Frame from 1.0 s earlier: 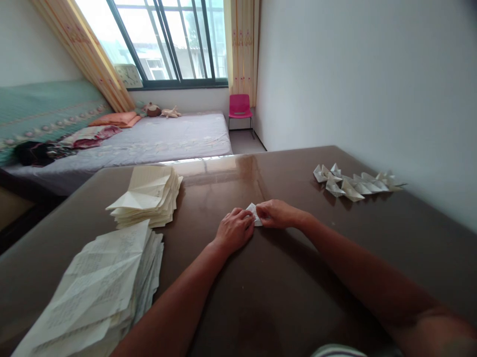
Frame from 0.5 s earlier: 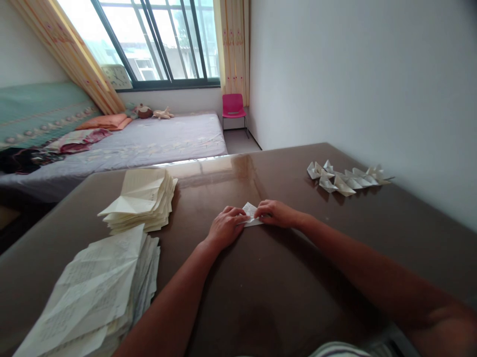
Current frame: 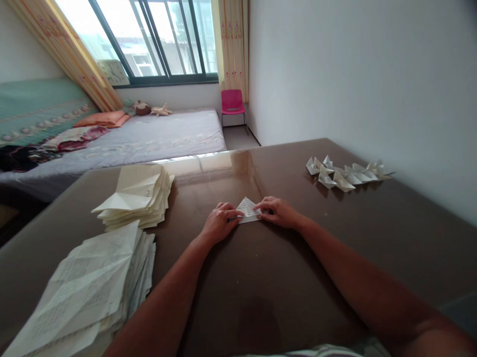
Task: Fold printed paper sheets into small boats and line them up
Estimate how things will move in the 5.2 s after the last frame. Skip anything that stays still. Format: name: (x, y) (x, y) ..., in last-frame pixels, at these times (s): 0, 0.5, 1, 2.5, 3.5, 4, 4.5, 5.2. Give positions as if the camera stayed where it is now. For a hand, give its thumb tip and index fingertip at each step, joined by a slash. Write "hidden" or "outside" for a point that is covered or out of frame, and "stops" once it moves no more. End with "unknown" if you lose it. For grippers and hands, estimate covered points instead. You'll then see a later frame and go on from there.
left hand: (240, 219)/(244, 216) (243, 219)/(249, 213) (237, 211)/(237, 212) (248, 223)/(253, 216) (249, 221)/(252, 217) (247, 221)/(252, 217) (250, 220)/(250, 220) (255, 209)/(255, 205)
right hand: (260, 216)/(255, 212) (259, 218)/(249, 212) (259, 208)/(258, 210) (263, 223)/(255, 215) (271, 217)/(266, 216) (263, 213)/(267, 211) (266, 214)/(264, 214) (266, 213)/(264, 213)

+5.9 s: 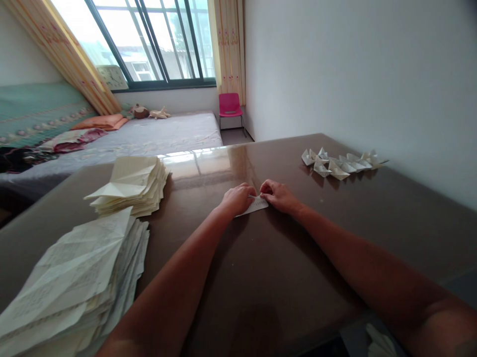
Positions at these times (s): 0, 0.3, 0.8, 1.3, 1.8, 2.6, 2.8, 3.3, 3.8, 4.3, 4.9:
left hand: (254, 198)/(255, 197) (252, 198)/(253, 197) (252, 196)/(252, 196) (250, 195)/(251, 194) (251, 195)/(251, 195) (253, 194)/(256, 194) (244, 182)/(246, 180) (245, 188)/(249, 187) (254, 213)/(255, 207) (251, 217)/(254, 205) (251, 216)/(254, 205)
right hand: (262, 196)/(261, 193) (262, 194)/(261, 193) (258, 197)/(258, 195) (261, 194)/(261, 189) (262, 192)/(260, 190) (259, 197)/(259, 198) (263, 196)/(262, 198) (262, 197)/(266, 199) (264, 198)/(251, 194) (262, 198)/(251, 192) (255, 195)/(249, 197)

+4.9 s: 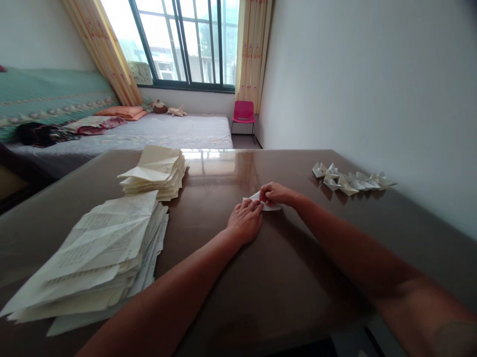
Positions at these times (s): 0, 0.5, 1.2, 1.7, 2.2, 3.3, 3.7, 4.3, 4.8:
small folded white printed paper: (262, 202) (264, 201) (264, 201) (263, 198) (266, 175) (259, 203) (266, 199) stops
left hand: (262, 215)/(265, 206) (262, 214)/(265, 206) (262, 215)/(266, 205) (261, 210)/(262, 201) (251, 202)/(254, 188) (251, 204)/(249, 206) (260, 210)/(255, 211) (266, 213)/(266, 207) (269, 217)/(268, 206)
right hand: (268, 196)/(262, 198) (274, 199)/(282, 204) (272, 201)/(282, 206) (272, 199)/(277, 203) (274, 179)/(272, 177) (266, 205)/(257, 204) (284, 185)/(278, 185) (276, 198)/(277, 196) (277, 197)/(276, 197)

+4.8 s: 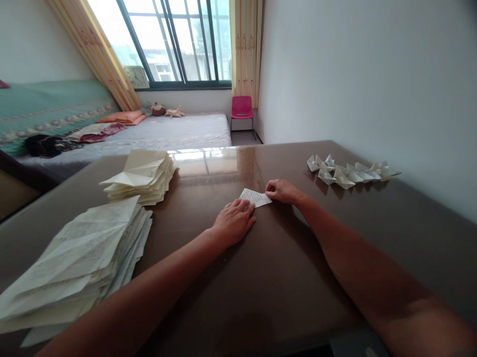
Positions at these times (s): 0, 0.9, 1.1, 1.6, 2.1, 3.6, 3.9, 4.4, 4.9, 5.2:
left hand: (255, 217)/(256, 206) (264, 208)/(267, 199) (264, 208)/(267, 199) (264, 207)/(267, 196) (262, 204)/(263, 200) (263, 205)/(265, 198) (261, 201)/(260, 201) (227, 208)/(234, 204) (238, 216)/(240, 210) (241, 210)/(240, 213)
right hand: (268, 194)/(267, 194) (267, 194)/(267, 190) (267, 197)/(267, 194) (265, 195)/(266, 195) (269, 196)/(268, 191) (280, 202)/(267, 202) (274, 198)/(264, 201) (272, 202)/(268, 205) (269, 206)/(264, 203) (270, 207)/(267, 204)

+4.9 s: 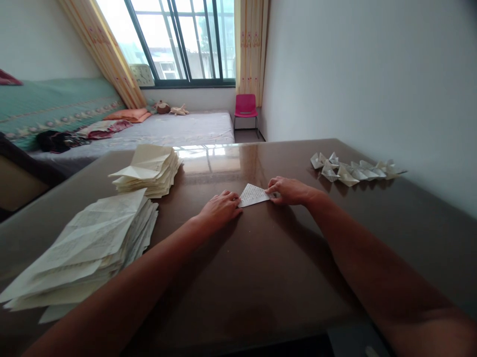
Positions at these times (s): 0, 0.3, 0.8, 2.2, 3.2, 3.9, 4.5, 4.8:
left hand: (241, 209)/(243, 205) (244, 204)/(243, 208) (241, 202)/(239, 205) (241, 196)/(236, 201) (252, 202)/(261, 195) (241, 203)/(243, 202) stops
right hand: (272, 201)/(267, 199) (272, 202)/(270, 199) (271, 198)/(268, 197) (267, 191)/(270, 192) (263, 192)/(266, 192) (263, 190)/(260, 191) (272, 194)/(265, 195) (259, 195)/(256, 196)

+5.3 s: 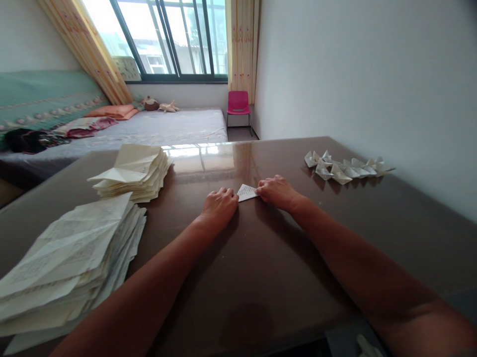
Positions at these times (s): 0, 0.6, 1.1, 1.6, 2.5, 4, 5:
left hand: (235, 202)/(233, 204) (235, 194)/(233, 196) (243, 202)/(248, 198) (252, 205)/(259, 199) (257, 205)/(254, 204) (256, 205)/(261, 201) (252, 209)/(256, 206)
right hand: (262, 195)/(261, 197) (256, 192)/(256, 192) (254, 194)/(253, 194) (266, 197)/(262, 194) (258, 197)/(261, 195) (261, 197)/(261, 192) (261, 185)/(261, 187)

